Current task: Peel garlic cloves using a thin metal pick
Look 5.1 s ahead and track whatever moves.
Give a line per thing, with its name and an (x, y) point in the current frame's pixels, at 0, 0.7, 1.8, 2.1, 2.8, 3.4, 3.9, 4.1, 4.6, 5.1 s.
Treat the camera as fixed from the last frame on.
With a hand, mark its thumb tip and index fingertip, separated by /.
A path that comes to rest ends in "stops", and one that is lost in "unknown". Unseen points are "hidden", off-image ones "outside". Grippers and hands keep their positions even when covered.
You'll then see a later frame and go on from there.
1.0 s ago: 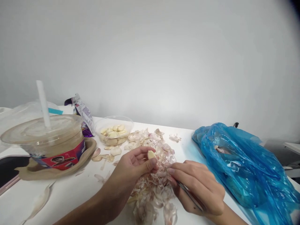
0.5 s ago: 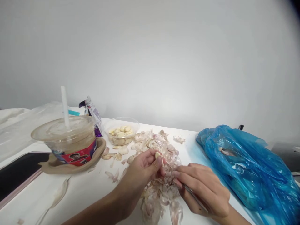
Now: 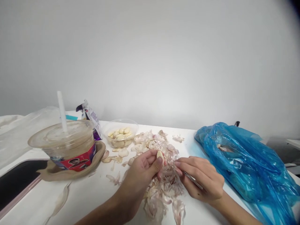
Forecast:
thin metal pick: (190, 178) (186, 173) (189, 163) (189, 165) (192, 163) (186, 158) (187, 160) (186, 161) (185, 162) (188, 161)
left hand: (166, 157)/(164, 160) (165, 157)/(163, 161) (161, 153)/(159, 154) (162, 153)/(160, 156) (165, 155)/(160, 154) (165, 159)/(164, 152) (163, 158)/(165, 150) (161, 159)/(164, 150) (161, 158)/(163, 149) (162, 155)/(166, 146)
right hand: (179, 173)/(175, 167) (178, 170)/(173, 166) (181, 162)/(176, 158) (180, 166)/(174, 159) (184, 164)/(180, 157) (178, 161)/(174, 157) (178, 162)/(173, 157) (177, 162)/(172, 158) (176, 164)/(171, 162) (178, 162)/(173, 156)

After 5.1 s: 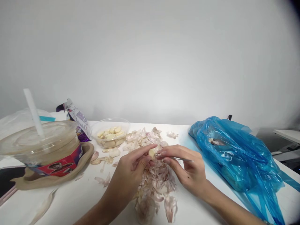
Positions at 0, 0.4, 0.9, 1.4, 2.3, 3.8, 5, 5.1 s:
thin metal pick: (176, 158) (173, 162) (174, 163) (173, 163) (172, 168) (170, 170) (170, 174) (170, 174)
right hand: (167, 160)/(161, 154) (166, 162)/(159, 159) (168, 163)/(159, 161) (167, 165)/(160, 160) (167, 165)/(156, 162) (168, 166)/(158, 163) (166, 170)/(156, 166) (166, 171)/(156, 167)

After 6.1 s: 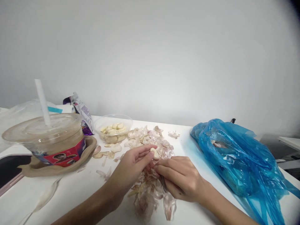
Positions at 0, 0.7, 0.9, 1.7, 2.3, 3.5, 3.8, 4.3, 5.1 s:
pale garlic clove: (155, 154) (157, 158) (158, 158) (157, 158) (158, 160) stops
thin metal pick: (163, 182) hidden hidden hidden hidden (155, 188) (155, 189) (155, 191) (154, 193)
left hand: (156, 151)/(156, 145) (158, 159)/(160, 151) (159, 159)/(161, 152) (158, 157)/(161, 151) (159, 160)/(161, 151) (159, 159)/(161, 149) (160, 159)/(161, 149) (160, 161)/(162, 149) (161, 163)/(163, 156)
right hand: (164, 175)/(154, 171) (158, 179)/(155, 180) (158, 179)/(155, 180) (159, 179)/(156, 180) (159, 181)/(157, 184) (159, 181)/(156, 183) (159, 180)/(158, 185) (158, 181)/(158, 185) (158, 185)/(162, 189)

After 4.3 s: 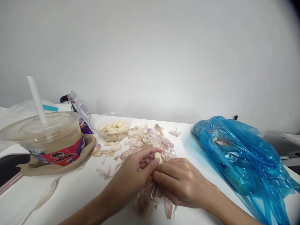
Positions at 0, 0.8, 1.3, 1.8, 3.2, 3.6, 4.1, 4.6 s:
left hand: (159, 159)/(162, 148) (161, 161)/(163, 154) (161, 160)/(163, 153) (158, 154)/(160, 146) (160, 157)/(161, 146) (160, 157)/(161, 146) stops
right hand: (158, 180)/(158, 184) (158, 183)/(162, 188) (158, 183)/(161, 189) (160, 179)/(155, 180) (158, 184)/(159, 187) (158, 184)/(162, 189) (158, 186)/(160, 188) (158, 186)/(163, 191)

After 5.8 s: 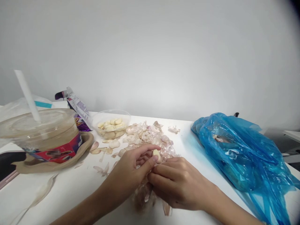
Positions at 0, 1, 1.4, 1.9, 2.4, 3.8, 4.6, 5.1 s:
pale garlic clove: (157, 156) (157, 157) (157, 155) (154, 152) (151, 148) (155, 154) (156, 157) (157, 158)
thin metal pick: (149, 192) (147, 193) (153, 197) (167, 193) hidden (183, 158) (184, 162) (185, 161)
left hand: (158, 157)/(161, 149) (158, 158)/(162, 150) (158, 156)/(161, 149) (156, 151)/(157, 144) (155, 151)/(155, 147) (158, 160)/(156, 152) (158, 162)/(156, 158) (160, 162)/(157, 159)
right hand: (156, 187)/(160, 191) (155, 187)/(162, 192) (156, 183)/(160, 190) (163, 181)/(153, 175) (169, 170)/(162, 163) (170, 162)/(168, 158) (171, 163)/(167, 161) (175, 161)/(170, 159)

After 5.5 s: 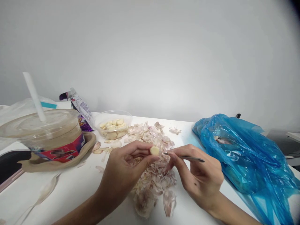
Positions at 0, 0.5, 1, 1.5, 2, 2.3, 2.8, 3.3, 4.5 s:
pale garlic clove: (154, 151) (153, 146) (154, 147) (154, 147) (149, 142) (151, 143) (152, 146) (153, 147) (154, 148)
thin metal pick: (184, 157) (181, 158) (181, 159) (181, 162) (182, 171) (178, 159) (180, 158) (180, 158) (180, 161)
left hand: (157, 159)/(153, 152) (154, 150)/(156, 139) (154, 150)/(156, 138) (154, 150)/(157, 140) (150, 143)/(149, 136) (151, 144)/(150, 136) (153, 146)/(155, 137) (154, 147)/(159, 139) (154, 147)/(159, 139)
right hand: (175, 160)/(171, 159) (171, 161)/(171, 153) (171, 162)/(169, 155) (176, 162)/(168, 160) (173, 168)/(161, 170) (173, 159)/(165, 157) (170, 159)/(168, 153) (171, 160)/(168, 154) (170, 162)/(167, 159)

